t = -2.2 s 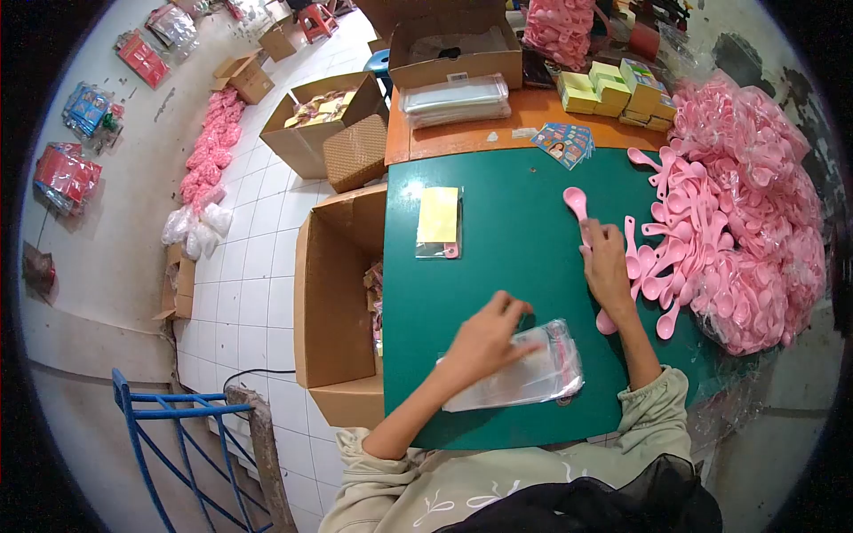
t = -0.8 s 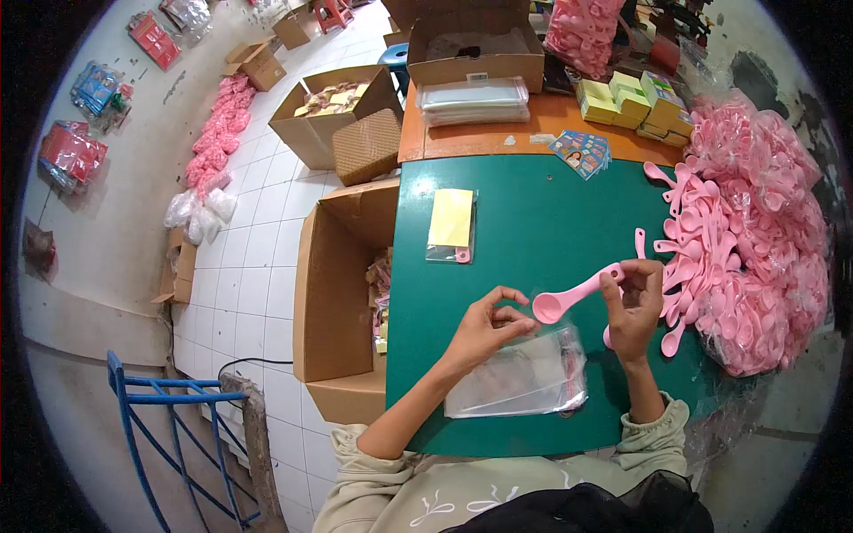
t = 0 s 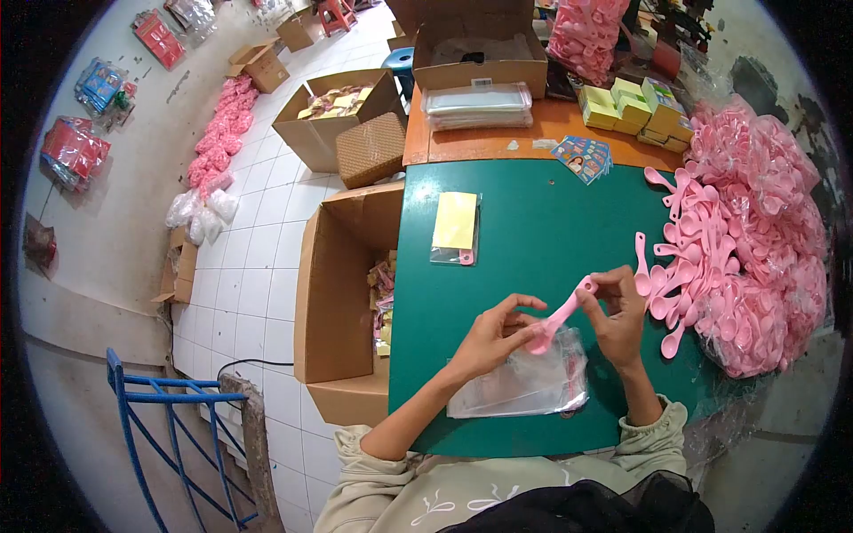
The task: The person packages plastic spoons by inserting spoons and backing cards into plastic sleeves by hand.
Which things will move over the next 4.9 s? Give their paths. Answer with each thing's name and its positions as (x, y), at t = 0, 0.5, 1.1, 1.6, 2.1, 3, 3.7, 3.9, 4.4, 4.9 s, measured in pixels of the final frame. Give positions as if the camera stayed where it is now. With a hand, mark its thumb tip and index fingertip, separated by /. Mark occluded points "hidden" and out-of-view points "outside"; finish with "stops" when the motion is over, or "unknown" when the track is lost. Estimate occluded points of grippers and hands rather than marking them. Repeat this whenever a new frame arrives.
pink plastic spoon: (560, 316) (554, 309) (488, 344) (492, 348) (503, 358) (522, 383) (553, 353) (543, 350) (523, 345) (524, 351)
clear plastic sleeve: (520, 360) (519, 353) (503, 318) (508, 326) (518, 348) (533, 369) (565, 341) (526, 337) (512, 348) (509, 355)
picture card with yellow back: hidden hidden (582, 158) (584, 217) (585, 306) (557, 352) (549, 332) (520, 320) (510, 328) (509, 336)
picture card with yellow back: hidden hidden hidden (573, 200) (577, 236) stops
left hand: (539, 329)/(540, 306) (529, 318)/(541, 318) (497, 291)/(516, 293) (503, 291)/(523, 292) (526, 309)/(542, 312) (535, 357)/(528, 296) (509, 344)/(499, 285) (503, 366)/(497, 324) (489, 397)/(481, 355) (499, 392)/(471, 341)
right hand: (580, 292)/(593, 280) (584, 295)/(587, 275) (584, 167)/(595, 155) (613, 207)/(611, 200) (619, 289)/(601, 272) (564, 359)/(581, 350) (582, 339)/(593, 333) (545, 384)/(549, 352) (510, 417)/(512, 402) (512, 430)/(507, 416)

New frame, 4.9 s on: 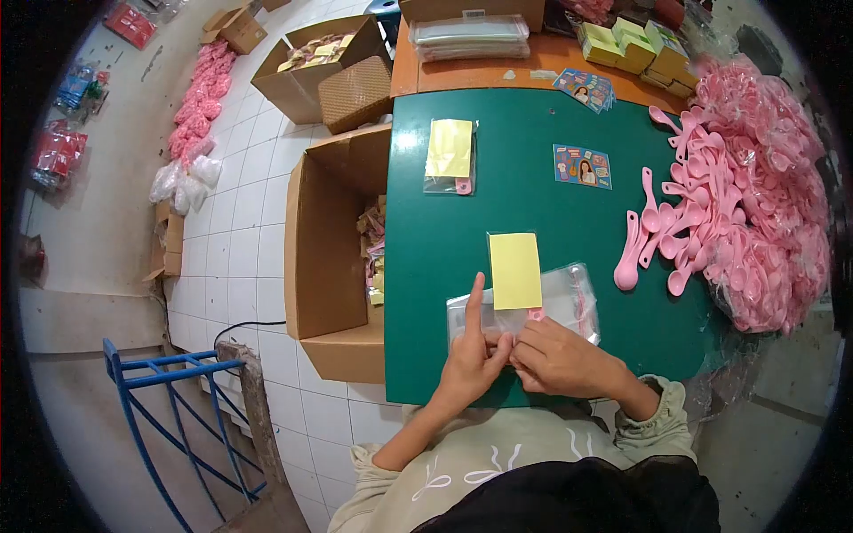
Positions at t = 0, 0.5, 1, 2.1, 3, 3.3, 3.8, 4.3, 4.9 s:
pink plastic spoon: (532, 288) (527, 287) (537, 304) (526, 305) (551, 245) (506, 192) (460, 174) stops
clear plastic sleeve: (516, 292) (512, 291) (522, 304) (509, 299) (533, 228) (487, 178) (450, 159) stops
picture card with yellow back: (516, 270) (511, 267) (520, 285) (507, 286) (530, 211) (484, 164) (451, 150) stops
pink plastic spoon: (649, 201) (649, 201) (649, 201) (649, 201) (649, 201) (649, 201) (649, 201) (648, 207) (592, 258)
clear plastic sleeve: hidden hidden hidden hidden hidden hidden (526, 314) (521, 298) (516, 282)
left hand: (506, 334)/(473, 277) (495, 338)/(509, 320) (503, 355)/(513, 342) (500, 342)/(495, 324) (511, 277)/(501, 227) (470, 219)/(461, 180) (545, 288)/(541, 261) (554, 285)/(553, 262) (532, 248)/(525, 244)
right hand: (522, 377)/(517, 361) (794, 268)/(795, 249) (544, 347)/(549, 335) (542, 328)/(540, 308) (546, 308)/(557, 252) (670, 348)/(669, 326) (661, 190)/(662, 170) (655, 180)/(652, 162) (609, 231)/(607, 221)

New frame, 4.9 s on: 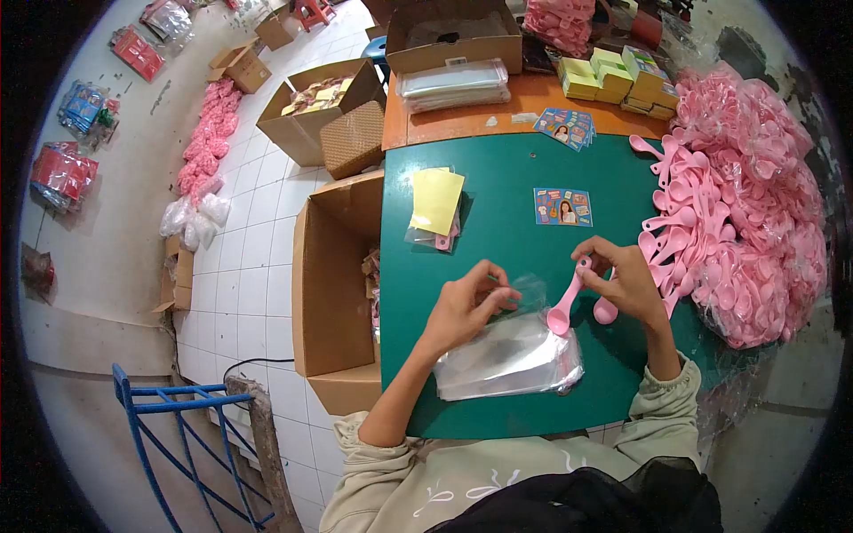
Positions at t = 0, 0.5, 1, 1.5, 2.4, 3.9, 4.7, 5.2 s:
picture card with yellow back: (562, 207) (562, 207) (562, 207) (562, 207) (563, 213) (547, 288) (543, 300) (513, 303)
pink plastic spoon: (568, 297) (555, 269) (550, 277) (545, 287) (470, 341) (482, 340) (482, 347) (497, 338)
left hand: (510, 292)/(504, 289) (508, 289)/(505, 270) (512, 294)/(512, 274) (514, 298)/(521, 311) (485, 273)/(503, 273) (504, 289)/(511, 305) (507, 302)/(514, 313) (505, 312)/(487, 253)
right hand: (583, 270)/(581, 261) (585, 252)/(587, 230) (576, 261)/(578, 238) (569, 268)/(581, 241) (576, 223)/(574, 193) (558, 292)/(551, 265) (556, 287)/(560, 274) (523, 308)/(533, 296)

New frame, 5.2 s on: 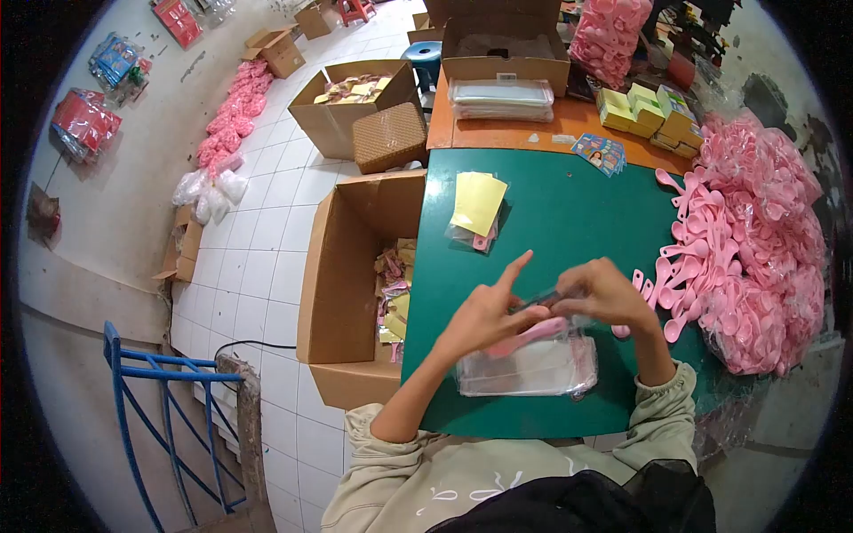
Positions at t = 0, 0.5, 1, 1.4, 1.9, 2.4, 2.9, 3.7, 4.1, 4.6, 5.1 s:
picture card with yellow back: (548, 304) (548, 272) (536, 237) (535, 239) (535, 248) (535, 245) (539, 242) (535, 249) stops
pink plastic spoon: (526, 337) (555, 288) (551, 280) (549, 274) (546, 267) (542, 265) stops
clear plastic sleeve: (537, 321) (560, 276) (536, 257) (535, 258) (534, 266) (534, 262) (539, 259) (535, 259) stops
left hand: (539, 311)/(527, 255) (516, 288)/(515, 243) (519, 291)/(510, 256) (515, 289)/(510, 261) (521, 293)/(514, 254) (516, 289)/(525, 290) (520, 293)/(531, 277) (526, 293)/(520, 288) (526, 286)/(517, 286) (522, 285)/(526, 273) (521, 284)/(516, 258)
right hand: (556, 309)/(565, 300) (577, 272)/(583, 268) (550, 309)/(548, 290) (532, 314)/(538, 302) (534, 335)/(536, 322) (790, 287)/(797, 268) (564, 291)/(564, 277) (562, 284)/(564, 280) (559, 275)/(563, 277) (559, 277)/(551, 258) (558, 280)/(551, 253)

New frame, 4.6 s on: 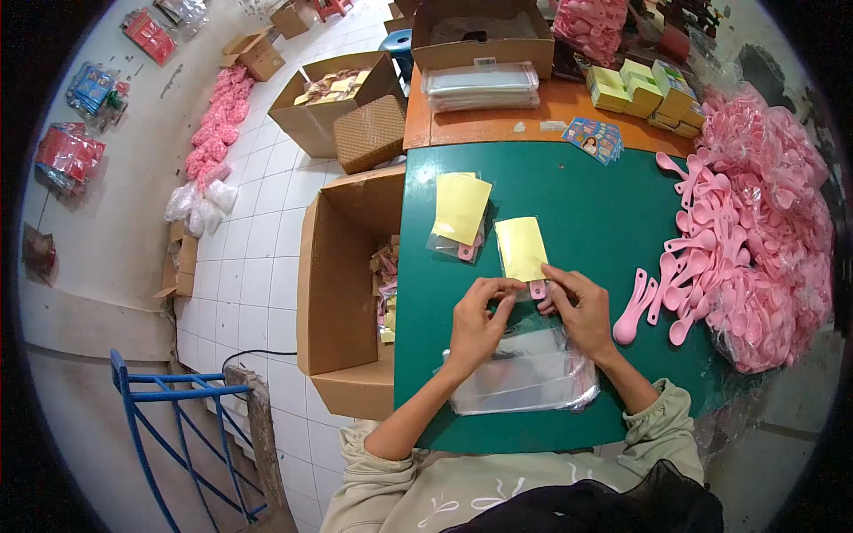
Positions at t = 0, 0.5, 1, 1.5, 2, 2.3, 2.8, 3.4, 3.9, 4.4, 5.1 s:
picture card with yellow back: (521, 249) (521, 252) (485, 219) (494, 220) stops
pink plastic spoon: (533, 269) (533, 271) (515, 256) (497, 241) stops
clear plastic sleeve: (522, 260) (522, 261) (484, 227) (491, 228) stops
pink plastic spoon: (632, 308) (632, 308) (632, 308) (632, 308) (632, 308) (632, 308) (635, 313) (666, 289) (588, 353) (576, 354) (559, 362)
clear plastic sleeve: hidden hidden hidden (522, 365) (522, 364) (521, 362) (519, 364) (524, 373) (518, 379) (516, 377) (520, 383)
left hand: (512, 298)/(516, 284) (512, 297)/(505, 268) (481, 269)/(481, 242) (526, 345)/(534, 320) (527, 339)/(527, 327) (531, 345)/(525, 334) (534, 343)/(530, 327) (544, 352)/(539, 345) (545, 355)/(544, 343) (545, 350)/(547, 321) (543, 357)/(550, 331)
right hand: (553, 286)/(543, 265) (552, 290)/(544, 260) (593, 297)/(576, 289) (595, 329)/(586, 310) (796, 329)/(792, 335) (779, 214)/(778, 198) (647, 301)/(637, 281) (673, 299)/(670, 295) (618, 326)/(622, 322) (606, 324)/(609, 322) (578, 332)/(578, 306)

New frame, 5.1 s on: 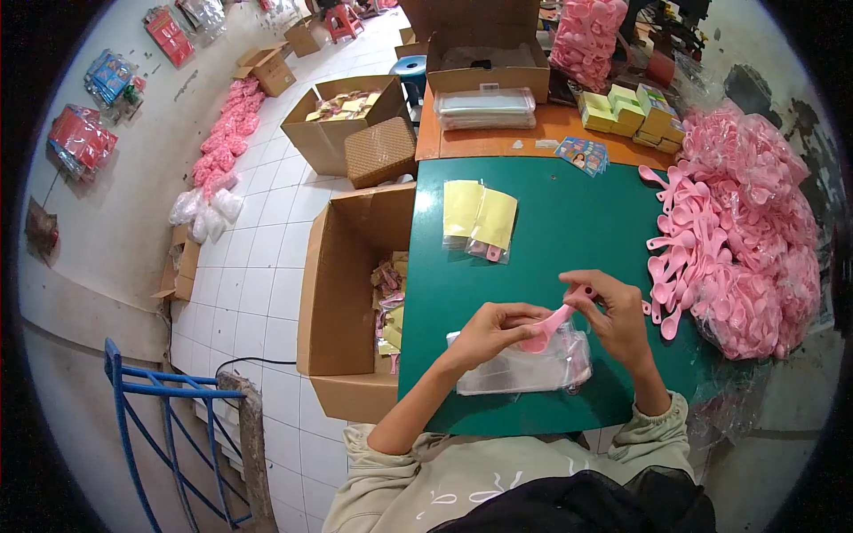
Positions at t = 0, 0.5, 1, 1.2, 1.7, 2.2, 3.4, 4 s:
pink plastic spoon: (554, 321) (563, 306) (570, 304) (553, 324) (520, 313) (500, 297) (526, 349) (552, 347)
clear plastic sleeve: (520, 357) (527, 357) (532, 357) (535, 350) (522, 307) (511, 296) (531, 335) (557, 327)
picture card with yellow back: hidden hidden hidden hidden (583, 150) (584, 154) (584, 315) (561, 326)
left hand: (540, 329)/(545, 311) (539, 320)/(547, 326) (544, 314)/(558, 324) (546, 307)/(565, 308) (530, 266)/(547, 278) (514, 260)/(530, 274) (553, 302)/(562, 307) (528, 347)/(535, 302)
right hand: (569, 298)/(568, 277) (574, 283)/(575, 257) (589, 278)/(601, 268) (573, 292)/(586, 282) (580, 297)/(553, 286) (590, 173)/(595, 161) (600, 304)/(604, 283) (589, 327)/(597, 322)

